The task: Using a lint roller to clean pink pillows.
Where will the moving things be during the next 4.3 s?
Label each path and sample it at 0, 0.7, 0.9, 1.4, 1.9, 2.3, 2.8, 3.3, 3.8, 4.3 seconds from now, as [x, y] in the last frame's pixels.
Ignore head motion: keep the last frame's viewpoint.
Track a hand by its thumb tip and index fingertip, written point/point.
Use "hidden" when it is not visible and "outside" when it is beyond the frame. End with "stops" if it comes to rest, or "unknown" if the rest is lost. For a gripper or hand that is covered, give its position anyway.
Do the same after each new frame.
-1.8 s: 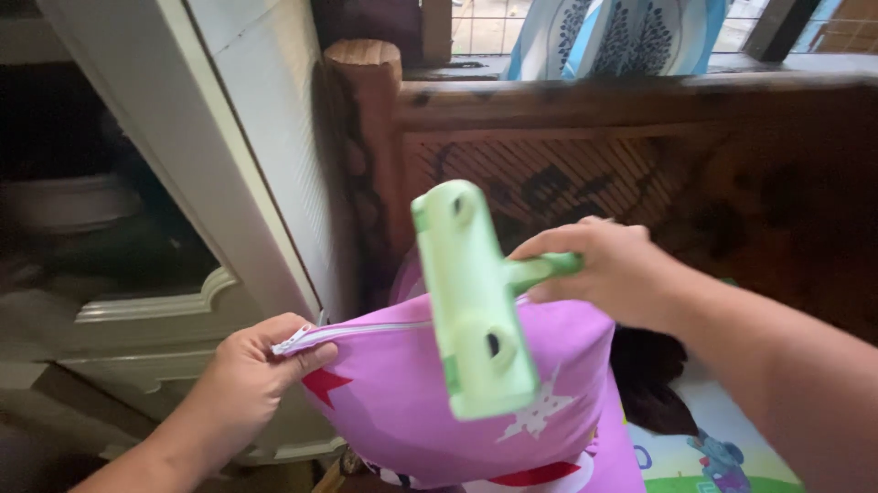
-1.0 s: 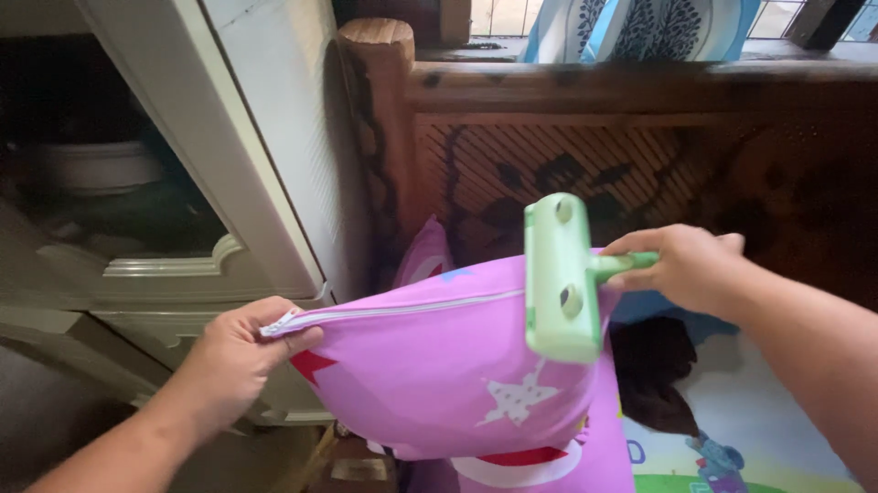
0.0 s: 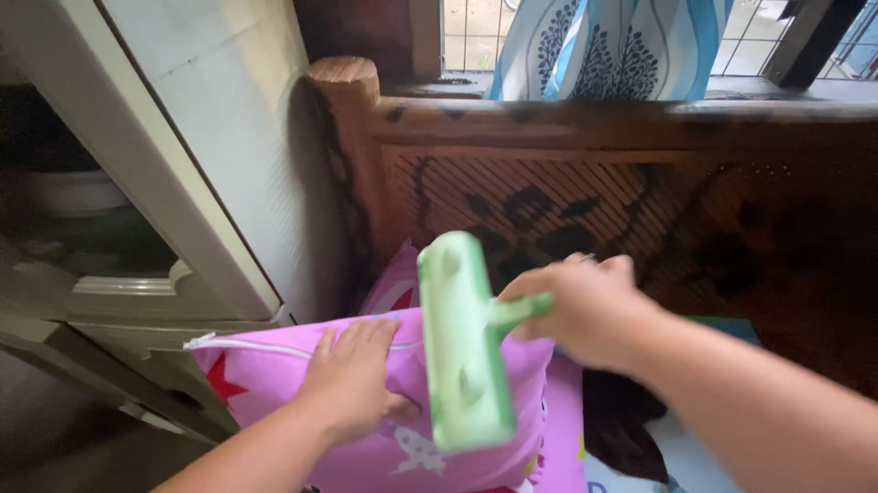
green lint roller: [465, 337] [632, 307] [653, 317] [685, 316] [712, 199] [642, 172] [466, 297] [483, 324] [606, 329] [422, 304]
pink pillow with stars: [384, 404] [408, 393] [402, 376] [390, 361] [459, 269] [455, 373] [461, 371] [417, 353] [427, 354] [454, 369]
left hand: [411, 418]/[393, 316] [402, 410]/[391, 326] [534, 337]/[549, 310] [504, 354]/[474, 320] [424, 206]/[420, 186] [372, 356]/[358, 330] [372, 305]/[369, 291] [348, 270]/[353, 271] [340, 280]/[349, 285] [349, 290]/[355, 291]
right hand: [514, 344]/[505, 311] [688, 332]/[687, 306] [708, 341]/[705, 318] [742, 339]/[739, 315] [770, 237]/[766, 211] [702, 206]/[696, 180] [513, 309]/[504, 272] [525, 337]/[529, 311] [655, 348]/[655, 316] [468, 310]/[461, 274]

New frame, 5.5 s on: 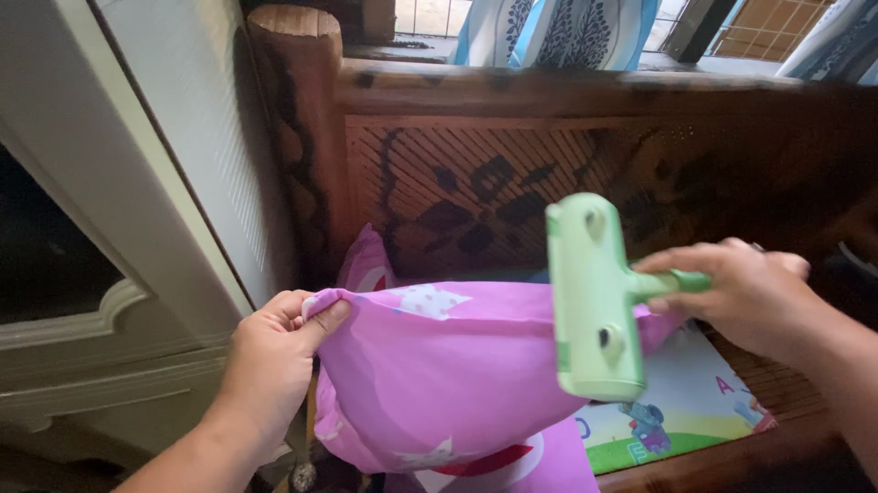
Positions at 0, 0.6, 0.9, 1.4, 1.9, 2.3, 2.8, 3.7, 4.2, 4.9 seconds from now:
green lint roller: [594, 294] [444, 337] [533, 321] [611, 289] [401, 327] [494, 328] [607, 299] [446, 323] [535, 306] [589, 271]
pink pillow with stars: [473, 370] [513, 373] [454, 370] [462, 365] [481, 376] [441, 372] [457, 365] [485, 365] [449, 361] [455, 363]
left hand: [341, 305]/[346, 309] [345, 302]/[349, 310] [332, 300]/[337, 304] [333, 292]/[339, 303] [339, 295]/[344, 300] [336, 292]/[340, 299] [328, 294]/[332, 302] [327, 295]/[329, 305] [327, 292]/[330, 298] [324, 287]/[328, 297]
right hand: [653, 309]/[645, 287] [502, 342]/[483, 297] [582, 340]/[573, 303] [673, 311]/[669, 287] [459, 329]/[448, 288] [543, 338]/[534, 307] [665, 317]/[659, 285] [496, 331]/[482, 292] [583, 316]/[575, 290] [644, 283]/[636, 261]

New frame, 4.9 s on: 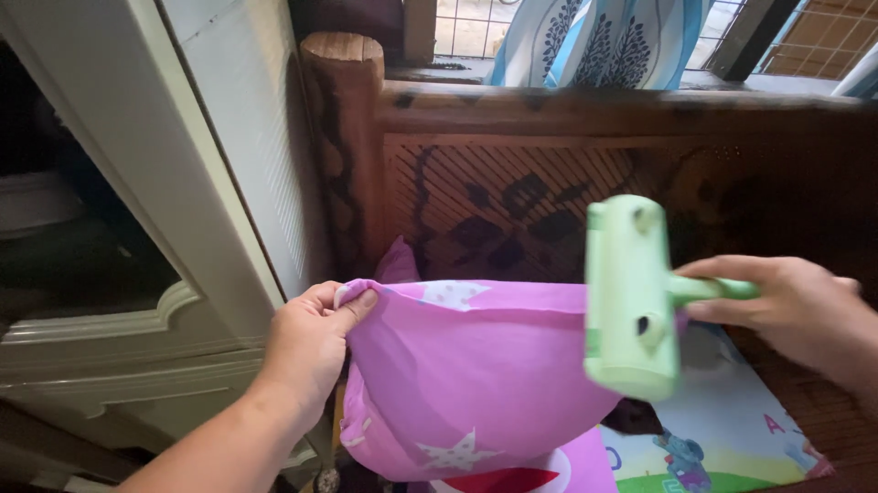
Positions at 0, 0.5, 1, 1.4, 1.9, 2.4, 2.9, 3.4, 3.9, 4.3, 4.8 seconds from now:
green lint roller: [631, 294] [481, 343] [602, 328] [662, 316] [477, 328] [528, 336] [632, 321] [591, 279] [501, 340] [593, 336] [621, 300]
pink pillow with stars: [491, 375] [522, 379] [489, 378] [493, 377] [533, 381] [472, 377] [492, 376] [493, 376] [502, 379] [493, 378] [506, 377]
right hand: [689, 311]/[681, 288] [536, 351]/[521, 312] [659, 346]/[655, 311] [716, 334]/[708, 313] [536, 340]/[523, 301] [578, 351]/[570, 318] [690, 345]/[687, 314] [653, 296]/[643, 274] [556, 352]/[544, 315] [649, 358]/[641, 328] [679, 321]/[672, 295]

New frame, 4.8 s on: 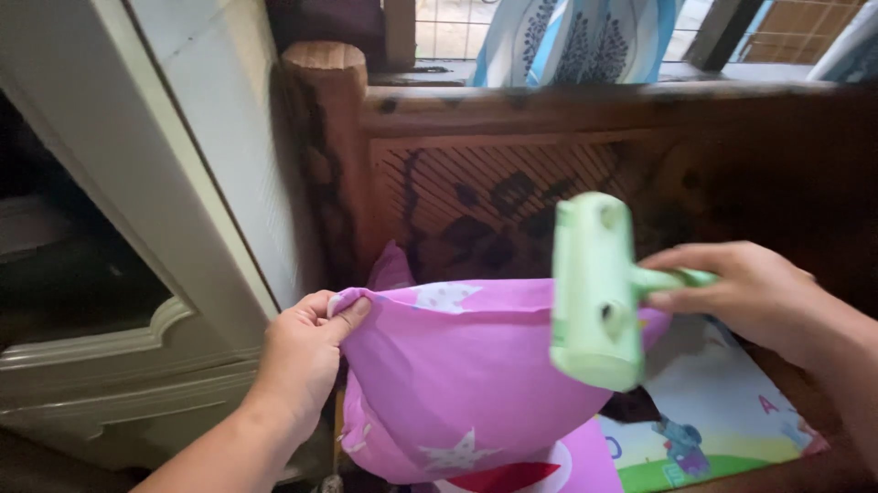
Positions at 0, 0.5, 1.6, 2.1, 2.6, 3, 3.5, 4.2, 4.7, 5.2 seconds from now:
green lint roller: [597, 289] [494, 333] [566, 323] [513, 334] [617, 305] [619, 303] [724, 226] [841, 194] [717, 197] [520, 293]
pink pillow with stars: [487, 373] [472, 376] [457, 379] [460, 380] [472, 370] [515, 359] [567, 391] [529, 335] [542, 348] [501, 374]
left hand: [365, 300]/[369, 312] [370, 299]/[374, 310] [335, 325]/[333, 321] [351, 331]/[344, 328] [337, 321]/[326, 313] [529, 327]/[508, 266] [658, 389]/[629, 322] [495, 292]/[493, 255] [474, 334]/[478, 287] [446, 303]/[457, 301]
right hand: [652, 306]/[645, 280] [540, 340]/[529, 305] [622, 337]/[605, 305] [564, 339]/[536, 308] [667, 312]/[649, 290] [669, 304]/[649, 279] [759, 253]/[738, 245] [804, 241]/[771, 237] [743, 203]/[726, 203] [560, 295]/[544, 254]

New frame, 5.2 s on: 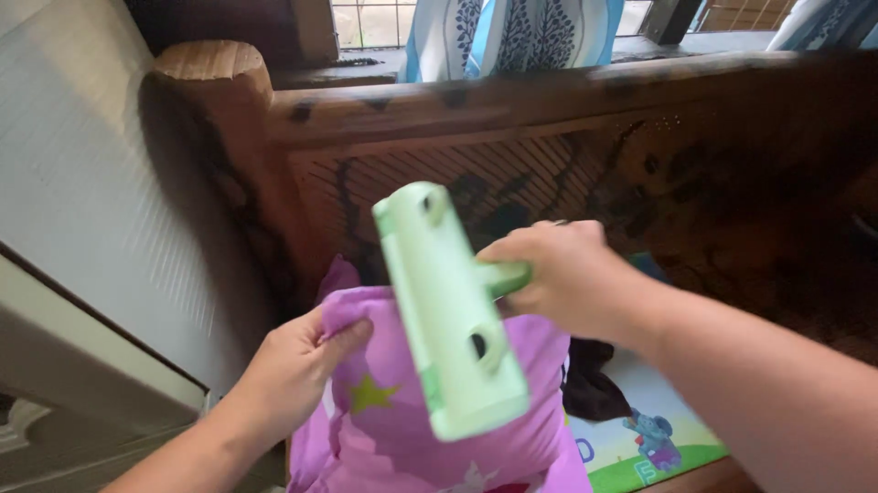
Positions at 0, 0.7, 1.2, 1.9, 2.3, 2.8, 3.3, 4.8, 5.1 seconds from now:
green lint roller: [449, 308] [584, 274] [387, 332] [493, 297] [565, 277] [436, 334] [533, 304] [434, 363] [362, 398]
pink pillow with stars: [432, 404] [432, 381] [449, 400] [431, 396] [424, 392] [415, 400] [419, 392] [372, 442] [396, 447]
left hand: [365, 328]/[381, 321] [318, 346]/[325, 345] [306, 336]/[316, 326] [303, 357]/[311, 357] [298, 360]/[310, 362] [313, 377]/[329, 367] [319, 373]/[331, 375] [292, 448]/[214, 432] [289, 450]/[284, 448]
right hand: [493, 307]/[475, 258] [618, 290]/[605, 258] [435, 326]/[404, 283] [539, 301]/[507, 272] [609, 292]/[591, 251] [491, 328]/[461, 280] [577, 322]/[548, 286] [478, 374]/[464, 341] [413, 394]/[388, 365]

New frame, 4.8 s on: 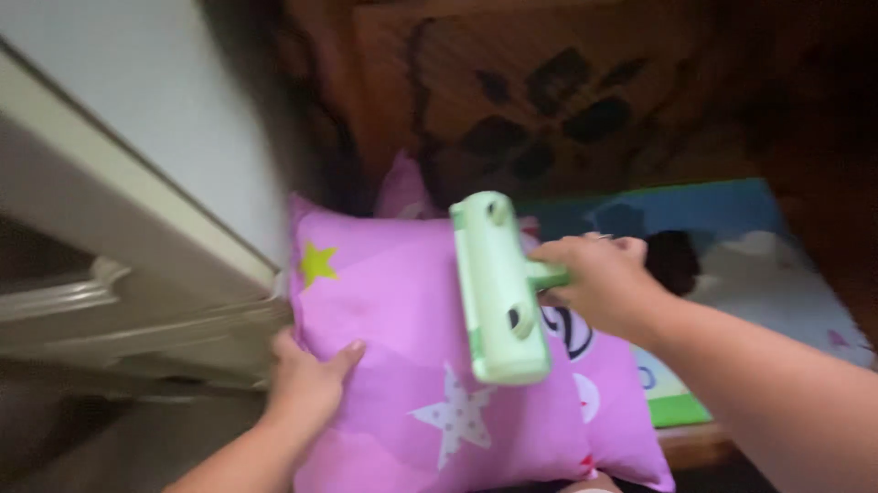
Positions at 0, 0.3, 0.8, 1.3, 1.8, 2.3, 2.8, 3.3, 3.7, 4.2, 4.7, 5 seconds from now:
green lint roller: [499, 286] [423, 311] [529, 294] [561, 286] [502, 302] [584, 325] [461, 274] [549, 287] [531, 265] [416, 276] [467, 292] [529, 296]
pink pillow with stars: [432, 353] [458, 363] [454, 352] [447, 345] stops
left hand: [355, 347]/[286, 323] [353, 348]/[348, 345] [350, 350]/[346, 354] [350, 340]/[315, 296] [428, 385]/[385, 272] [426, 381]/[382, 269] [424, 390]/[386, 274] [387, 352]/[396, 278] [384, 412]/[404, 340] [372, 437]/[379, 363] [340, 461]/[368, 361] [347, 447]/[370, 362]
right hand: [546, 303]/[534, 267] [475, 314]/[451, 282] [570, 307]/[552, 282] [597, 309]/[592, 273] [545, 322]/[529, 287] [616, 351]/[618, 314] [509, 293]/[497, 258] [587, 315]/[584, 282] [569, 287]/[561, 262] [468, 296]/[461, 259] [518, 311]/[501, 279] [572, 318]/[560, 288]

